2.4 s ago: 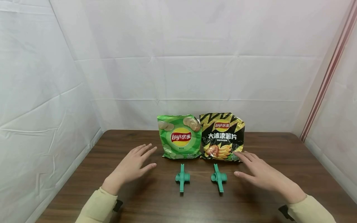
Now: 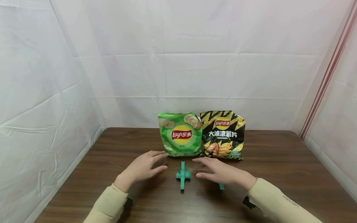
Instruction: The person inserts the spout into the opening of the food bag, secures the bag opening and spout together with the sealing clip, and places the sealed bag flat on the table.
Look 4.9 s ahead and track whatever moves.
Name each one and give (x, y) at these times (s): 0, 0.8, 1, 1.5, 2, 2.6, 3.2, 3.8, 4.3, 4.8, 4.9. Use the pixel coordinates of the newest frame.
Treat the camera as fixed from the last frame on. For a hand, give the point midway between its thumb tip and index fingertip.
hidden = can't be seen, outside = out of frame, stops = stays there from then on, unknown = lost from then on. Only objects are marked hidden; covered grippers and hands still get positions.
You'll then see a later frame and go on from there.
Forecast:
teal sealing clip: (182, 176) (182, 176) (182, 176) (182, 176) (183, 176) (183, 176) (184, 177) (186, 170) (187, 166) stops
teal capped spout: (185, 175) (185, 175) (185, 175) (184, 175) (185, 176) (185, 175) (184, 176) (186, 169) (187, 165) stops
right hand: (190, 164) (185, 167) (185, 168) (183, 170) (184, 172) (183, 171) (183, 169) (185, 163) (185, 158) stops

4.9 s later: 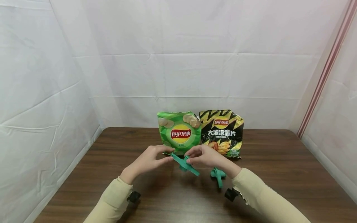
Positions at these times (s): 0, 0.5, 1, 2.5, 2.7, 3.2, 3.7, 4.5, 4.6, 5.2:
teal capped spout: (185, 164) (184, 162) (185, 160) (184, 155) (184, 156) (185, 156) (185, 157) stops
left hand: (171, 153) (171, 157) (170, 158) (168, 155) (168, 156) (167, 154) (167, 154) (165, 154) stops

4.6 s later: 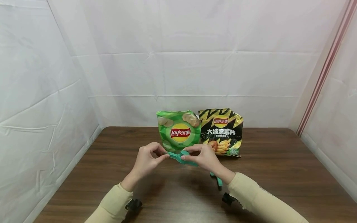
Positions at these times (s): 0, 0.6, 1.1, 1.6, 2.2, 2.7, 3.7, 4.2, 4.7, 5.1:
teal sealing clip: (182, 160) (180, 160) (179, 163) (179, 166) (178, 171) (177, 173) (178, 175) stops
teal capped spout: (184, 155) (182, 156) (182, 158) (180, 161) (179, 163) (181, 163) (183, 163) (185, 162) (187, 160) (188, 158)
left hand: (165, 153) (164, 155) (162, 161) (162, 161) (160, 164) (160, 166) (161, 172) (161, 174) (161, 176) (160, 177)
right hand: (179, 152) (177, 153) (176, 154) (175, 157) (174, 159) (177, 158) (180, 158) (182, 156) (184, 154) (185, 153)

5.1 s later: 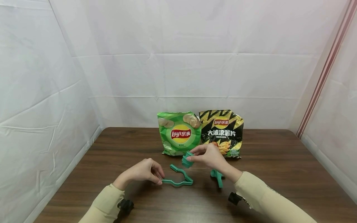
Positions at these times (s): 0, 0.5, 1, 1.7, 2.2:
teal capped spout: (188, 159) (189, 157) (190, 155) (194, 148) (197, 143)
left hand: (160, 177) (160, 178) (159, 177) (157, 163) (155, 146)
right hand: (185, 154) (186, 152) (188, 149) (191, 143) (195, 140)

